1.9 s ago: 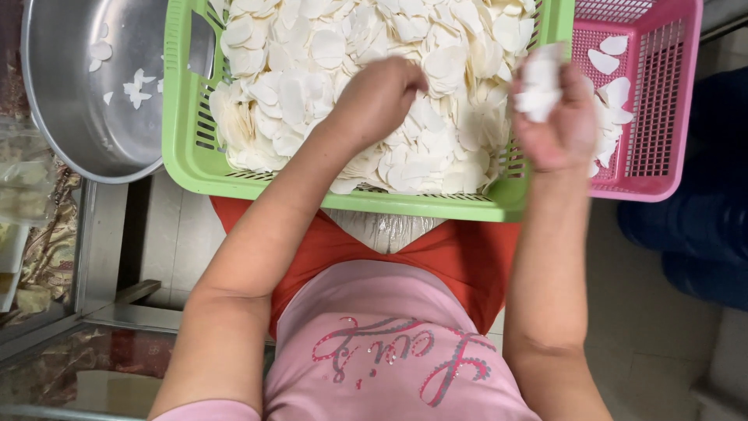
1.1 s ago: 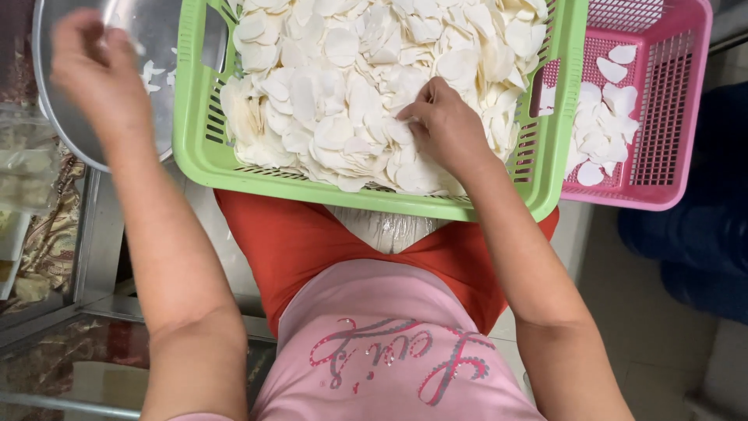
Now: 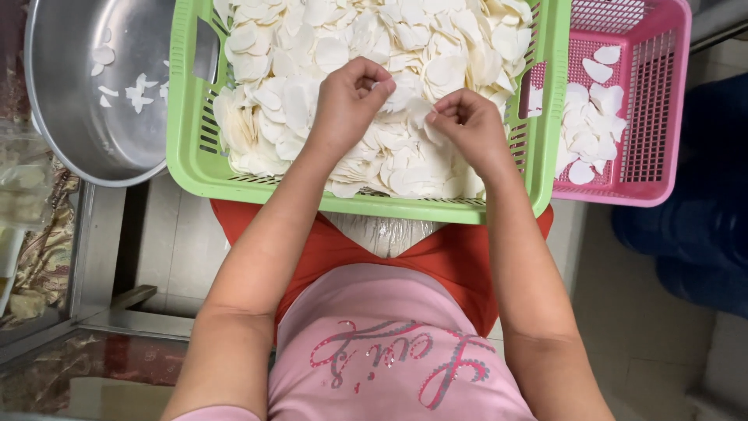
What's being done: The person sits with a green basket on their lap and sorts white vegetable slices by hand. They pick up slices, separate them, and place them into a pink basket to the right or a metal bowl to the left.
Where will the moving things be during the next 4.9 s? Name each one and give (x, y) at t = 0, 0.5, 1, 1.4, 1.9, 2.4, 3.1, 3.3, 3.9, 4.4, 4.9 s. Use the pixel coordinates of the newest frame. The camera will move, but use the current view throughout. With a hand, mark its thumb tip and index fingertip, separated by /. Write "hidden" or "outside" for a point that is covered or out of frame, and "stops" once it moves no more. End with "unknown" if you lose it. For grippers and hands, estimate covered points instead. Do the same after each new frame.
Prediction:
small white vegetable fragment: hidden hidden hidden hidden hidden hidden (400, 92) (220, 32) (129, 130) stops
left hand: (390, 87)/(389, 83) (400, 103)/(405, 81) (395, 119)/(402, 84) (401, 99)/(403, 95) (384, 82)/(392, 81) (397, 83)/(405, 77) (397, 103)/(407, 92) (227, 55)/(230, 30) (405, 114)/(402, 80) (388, 94)/(392, 79) (393, 95)/(394, 84)
right hand: (431, 121)/(436, 112) (429, 102)/(426, 90) (428, 107)/(431, 90) (429, 110)/(428, 89) (446, 101)/(440, 84) (434, 100)/(428, 104) (438, 97)/(430, 99) (451, 99)/(430, 96) (431, 135)/(416, 100) (444, 118)/(427, 88) (443, 108)/(433, 76)

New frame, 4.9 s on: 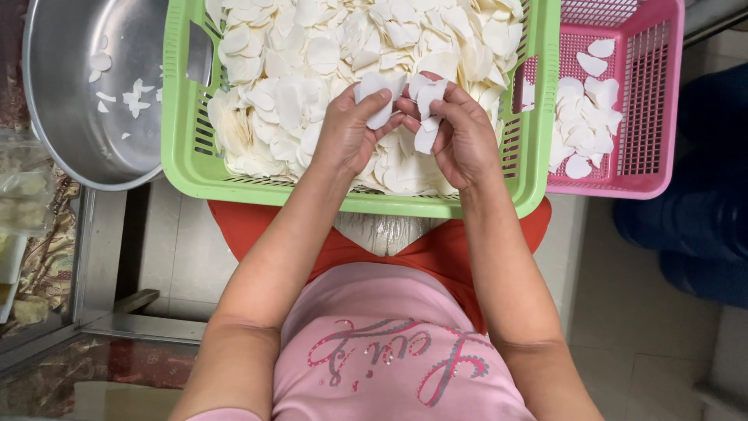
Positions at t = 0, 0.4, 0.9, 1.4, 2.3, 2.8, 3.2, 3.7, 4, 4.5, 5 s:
bunch of white vegetable slices: (400, 101) (384, 100) (385, 107) (384, 120) hidden hidden hidden hidden hidden hidden hidden
bunch of white vegetable slices: hidden hidden hidden hidden hidden hidden (430, 84) (419, 102) (412, 104) (414, 102) (428, 101)
left hand: (384, 95)/(386, 84) (359, 78)/(393, 66) (354, 78)/(386, 75) (359, 87)/(390, 85) (585, 66)/(564, 28) (394, 117)/(407, 114) (123, 56)/(82, 14) (403, 100)/(392, 79) (389, 100)/(382, 82) (398, 114)/(392, 82) (373, 87)/(366, 81)
right hand: (435, 107)/(424, 76) (420, 134)/(387, 81) (421, 110)/(415, 53) (400, 100)/(402, 41) (512, 128)/(527, 100) (430, 125)/(431, 76) (430, 104)/(424, 69) (415, 104)/(433, 95) (410, 111)/(425, 95) (406, 116)/(424, 95) (427, 108)/(446, 97)

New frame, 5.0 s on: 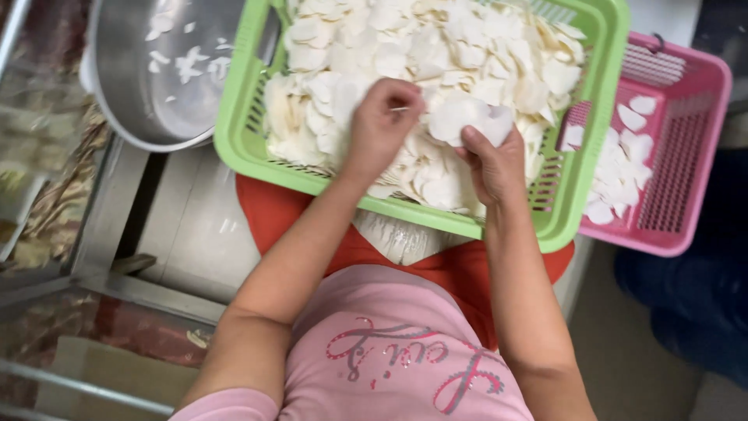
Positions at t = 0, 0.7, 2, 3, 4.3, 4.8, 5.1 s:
bunch of white vegetable slices: (467, 120) (451, 113) (453, 106) (649, 146) hidden hidden hidden
left hand: (420, 100)/(414, 93) (411, 98)/(415, 92) (436, 105)/(437, 89) (559, 134)/(596, 97) (426, 90)/(422, 77) (435, 89)/(442, 81) (450, 124)/(452, 96)
right hand: (466, 127)/(485, 119) (465, 116)/(474, 110) (466, 116)/(471, 91) (635, 147)/(667, 116) (453, 128)/(468, 112) (476, 117)/(478, 103) (472, 118)/(476, 102)

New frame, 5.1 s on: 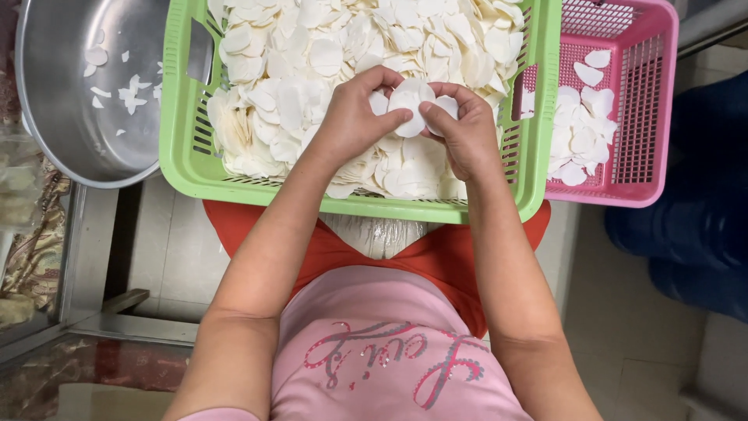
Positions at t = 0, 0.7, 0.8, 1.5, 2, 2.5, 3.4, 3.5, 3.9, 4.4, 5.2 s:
bunch of white vegetable slices: (411, 108) (404, 130) (405, 125) (412, 134) (447, 136) (568, 114) hidden hidden hidden hidden hidden
bunch of white vegetable slices: hidden hidden hidden hidden hidden hidden (424, 146) (430, 143) (420, 115) (434, 101) (424, 114)
thin white vegetable slices: hidden hidden hidden hidden hidden hidden hidden hidden (335, 72) (344, 76) (357, 81)
left hand: (405, 117)/(402, 90) (401, 98)/(399, 96) (383, 74)/(387, 71) (410, 87)/(413, 73) (98, 57)/(89, 38) (342, 76)/(345, 76) (381, 132)/(382, 130) (386, 119)/(383, 125) (322, 63)/(331, 61) (354, 108)/(333, 96) (356, 82)/(356, 75)
right hand: (426, 109)/(429, 92) (412, 129)/(415, 113) (419, 123)/(421, 112) (438, 107)/(420, 104) (451, 111)/(431, 93) (577, 78)/(564, 65) (413, 164)/(416, 135) (420, 160)/(422, 133) (399, 131)/(415, 107) (431, 101)/(431, 89) (431, 95)/(424, 86)

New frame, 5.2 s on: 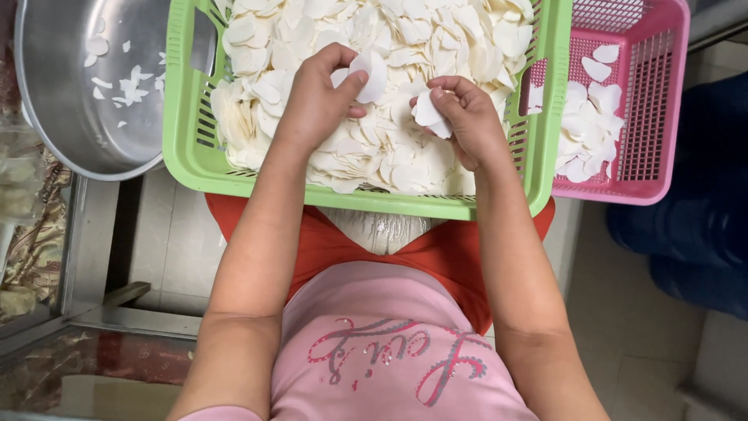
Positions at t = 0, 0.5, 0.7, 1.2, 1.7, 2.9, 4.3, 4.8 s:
bunch of white vegetable slices: (430, 112) (414, 104) (406, 103) (588, 92) hidden hidden hidden hidden
thin white vegetable slices: (363, 77) (387, 91) (390, 95) (576, 79) hidden hidden hidden hidden
bunch of white vegetable slices: hidden hidden hidden hidden (413, 108) (399, 101) (442, 113) hidden
left hand: (363, 78)/(362, 71) (407, 92)/(400, 86) (408, 105)/(397, 77) (578, 97)/(580, 55) (369, 82)/(359, 54) (396, 96)/(382, 73) (434, 129)/(474, 105) (371, 37)/(367, 23)
right hand: (438, 92)/(431, 84) (436, 107)/(427, 69) (432, 107)/(425, 64) (402, 130)/(403, 98) (433, 113)/(426, 85) (399, 109)/(412, 103) (466, 106)/(452, 100) (639, 88)/(644, 71)

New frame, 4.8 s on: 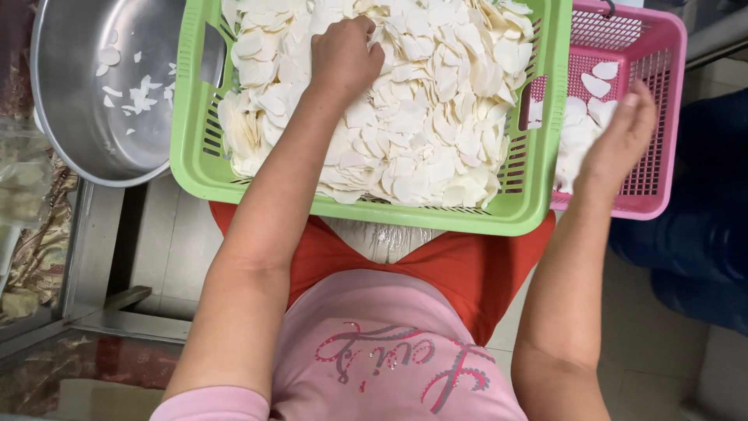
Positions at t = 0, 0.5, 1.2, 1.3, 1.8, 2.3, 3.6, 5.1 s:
bunch of white vegetable slices: (374, 41) (389, 94) (395, 109) (396, 109) (403, 126) (412, 129) (403, 142) hidden
left hand: (373, 48)/(369, 33) (388, 93)/(390, 71) (384, 108)/(384, 91) (383, 106)/(386, 88) (379, 111)/(398, 88) (406, 116)/(414, 75) (393, 132)/(397, 107) (385, 77)/(381, 35)
right hand: (633, 98)/(638, 82) (398, 110)/(409, 76) (419, 119)/(424, 94) (416, 121)/(419, 94) (429, 108)/(413, 98) (435, 107)/(406, 107) (404, 136)/(402, 122) (414, 80)/(400, 26)

